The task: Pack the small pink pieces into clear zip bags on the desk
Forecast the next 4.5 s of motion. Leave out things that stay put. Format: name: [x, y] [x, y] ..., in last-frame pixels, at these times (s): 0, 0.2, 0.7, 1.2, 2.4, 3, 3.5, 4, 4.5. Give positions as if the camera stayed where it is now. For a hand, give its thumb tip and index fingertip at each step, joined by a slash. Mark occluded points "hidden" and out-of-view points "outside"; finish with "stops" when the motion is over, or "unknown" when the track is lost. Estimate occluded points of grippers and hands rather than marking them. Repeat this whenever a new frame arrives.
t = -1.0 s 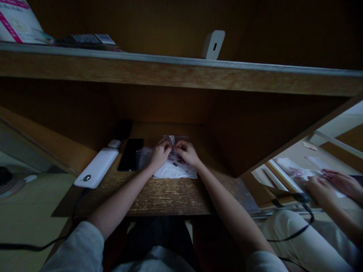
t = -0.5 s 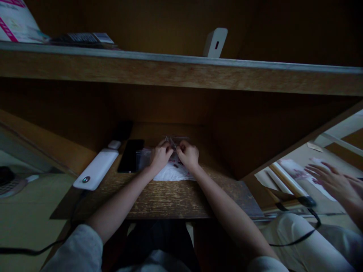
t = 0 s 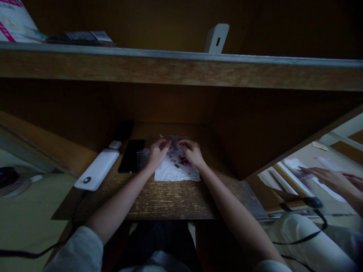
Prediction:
clear zip bag with pink pieces: [174, 143] [173, 141] [173, 140] [174, 140] [182, 139] stops
left hand: [170, 142]/[169, 145] [168, 139]/[167, 138] [165, 138]/[162, 136] [166, 139]/[163, 134] [178, 152]/[181, 140] [179, 152]/[179, 138] [176, 150]/[178, 138] stops
right hand: [181, 144]/[177, 144] [181, 144]/[179, 137] [182, 140]/[176, 142] [180, 141]/[176, 143] [191, 138]/[188, 139] [192, 138]/[190, 138] [189, 136]/[188, 142] [189, 136]/[189, 142] [188, 137]/[191, 142]

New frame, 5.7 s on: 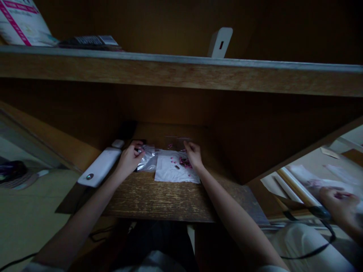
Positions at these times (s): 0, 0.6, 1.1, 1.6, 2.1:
left hand: [144, 152]/[143, 144] [155, 158]/[149, 143] [166, 155]/[158, 140] [164, 154]/[161, 143] [161, 153]/[162, 143]

